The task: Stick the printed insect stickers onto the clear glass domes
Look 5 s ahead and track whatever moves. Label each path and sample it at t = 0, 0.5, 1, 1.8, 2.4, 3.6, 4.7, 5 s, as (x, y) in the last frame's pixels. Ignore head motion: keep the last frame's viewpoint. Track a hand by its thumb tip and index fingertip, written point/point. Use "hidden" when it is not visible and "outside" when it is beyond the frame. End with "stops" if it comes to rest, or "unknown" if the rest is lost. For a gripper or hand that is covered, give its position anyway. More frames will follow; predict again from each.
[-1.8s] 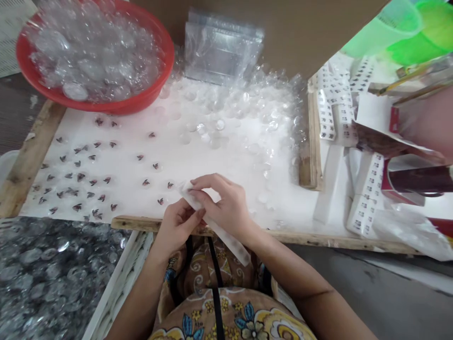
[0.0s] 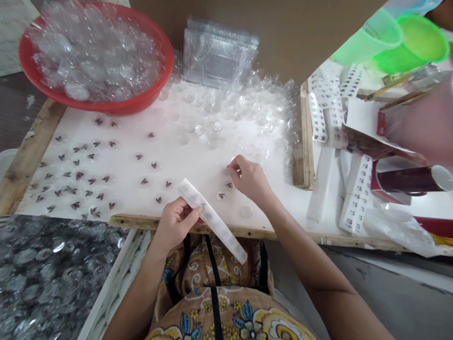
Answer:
white sticker backing strip: (213, 220) (213, 220) (213, 219) (212, 219) (195, 237) hidden hidden hidden
white strip of insect stickers: hidden hidden hidden hidden hidden (153, 196) (139, 190) (135, 192)
printed insect sticker: hidden hidden hidden hidden hidden (216, 189) (207, 188) (203, 183)
printed insect sticker: hidden hidden hidden hidden hidden (206, 190) (196, 188) (191, 185)
left hand: (203, 208)/(203, 211) (203, 209)/(203, 210) (203, 208)/(203, 211) (203, 209)/(203, 211) (170, 225)/(169, 225) (191, 189)/(189, 186) (181, 184)/(179, 182) (176, 182)/(174, 181)
right hand: (233, 170)/(231, 170) (230, 171)/(229, 173) (230, 171)/(230, 173) (228, 196)/(229, 170) (169, 186)/(157, 178) (246, 205)/(249, 177) (209, 182)/(206, 183) (207, 179)/(202, 184)

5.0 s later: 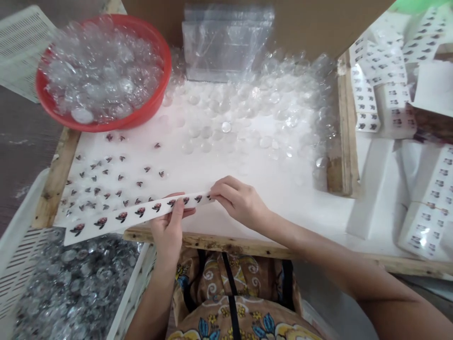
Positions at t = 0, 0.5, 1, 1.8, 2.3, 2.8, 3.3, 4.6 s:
white strip of insect stickers: (140, 212) (123, 220) (124, 220) (143, 214) (144, 210) (146, 208) (158, 201) (169, 199)
printed insect sticker: (211, 197) (220, 186) (214, 192) hidden hidden (228, 200) stops
printed insect sticker: (199, 199) (184, 199) (184, 200) (220, 187) (245, 169) hidden hidden hidden
left hand: (182, 199)/(181, 196) (165, 202)/(165, 198) (168, 203)/(167, 199) (185, 202)/(185, 198) (185, 200)/(185, 196) (189, 201)/(189, 198) (186, 199)/(196, 195) (177, 201)/(189, 195)
right hand: (215, 193)/(210, 199) (222, 185)/(225, 187) (219, 187)/(218, 189) (224, 187)/(224, 191) (249, 168)/(252, 170) (239, 189)/(235, 180) (206, 197)/(205, 203) (199, 201)/(197, 202)

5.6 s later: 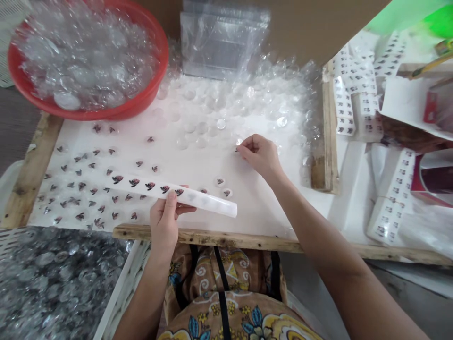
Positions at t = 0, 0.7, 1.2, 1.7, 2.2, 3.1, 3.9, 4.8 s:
white strip of insect stickers: (173, 194) (174, 193) (173, 193) (178, 193) (172, 195) (182, 199) stops
left hand: (175, 191)/(185, 192) (176, 192)/(186, 192) (176, 193)/(184, 193) (175, 193)/(185, 192) (173, 197)/(174, 181) (173, 195)/(184, 193) stops
right hand: (240, 149)/(243, 151) (234, 164)/(232, 165) (217, 156)/(215, 158) (217, 159)/(221, 163) (188, 196)/(181, 197) (213, 168)/(215, 170) (213, 156)/(207, 151) (200, 150)/(193, 145)

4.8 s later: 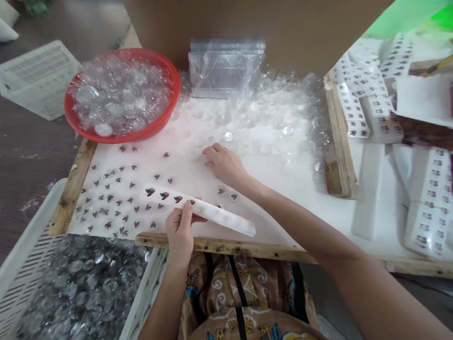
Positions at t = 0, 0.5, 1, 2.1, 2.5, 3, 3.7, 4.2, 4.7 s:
clear glass dome: (229, 137) (229, 137) (229, 137) (229, 137) (229, 137) (229, 137) (229, 137) (232, 149) (235, 161)
right hand: (212, 162)/(206, 158) (209, 157)/(208, 157) (213, 161)/(207, 160) (202, 163)/(216, 175) (210, 161)/(223, 170) (215, 153)/(210, 154) (224, 163)/(216, 160) (223, 156)/(217, 153) (236, 164)/(232, 161)

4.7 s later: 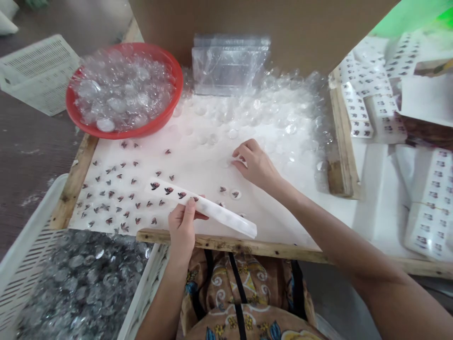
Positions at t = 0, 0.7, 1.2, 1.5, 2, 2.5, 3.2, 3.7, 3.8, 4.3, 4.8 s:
printed insect sticker: hidden hidden hidden hidden hidden hidden (195, 197) (203, 193) (207, 160) (189, 166) hidden
printed insect sticker: hidden hidden hidden hidden hidden hidden (183, 192) (189, 196) stops
printed insect sticker: hidden hidden hidden hidden hidden hidden (170, 187) (176, 194) stops
printed insect sticker: hidden hidden hidden hidden hidden hidden (157, 181) (162, 190) stops
left hand: (193, 200)/(201, 203) (194, 199)/(200, 202) (194, 199)/(201, 203) (193, 199)/(200, 201) (194, 199)/(202, 204) (193, 200)/(201, 203) (193, 200)/(195, 193) (190, 200)/(198, 205) (190, 201)/(198, 205) (189, 202)/(201, 205) (190, 202)/(198, 210)
right hand: (236, 161)/(233, 158) (257, 172)/(251, 169) (256, 167)/(259, 161) (235, 154)/(225, 152) (225, 154)/(221, 147) (229, 142)/(225, 142) (203, 201)/(198, 195) (207, 187)/(210, 192) (208, 161)/(213, 165) (192, 163)/(190, 164) (191, 164)/(185, 157)

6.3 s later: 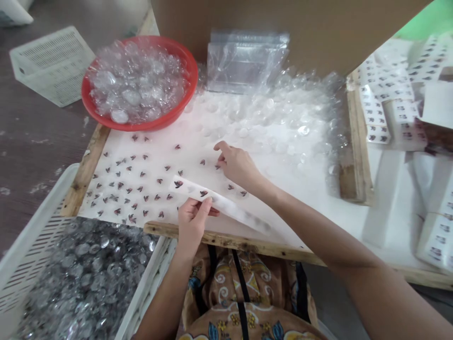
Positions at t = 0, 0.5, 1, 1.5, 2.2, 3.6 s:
white strip of insect stickers: (222, 204) (198, 193) (221, 202) (220, 202) (228, 237) (225, 247)
printed insect sticker: (204, 193) (219, 175) (233, 160) (228, 170) stops
printed insect sticker: (178, 184) (177, 185) (180, 185) (179, 185) (217, 147) (218, 183)
left hand: (211, 198)/(214, 200) (211, 197)/(212, 199) (212, 198)/(215, 200) (213, 198)/(214, 202) (212, 217)/(215, 220) (208, 222)/(214, 226)
right hand: (222, 162)/(214, 153) (210, 191)/(210, 199) (236, 159)/(237, 160) (228, 167)/(225, 159) (218, 149)/(223, 154) (228, 208)/(232, 170)

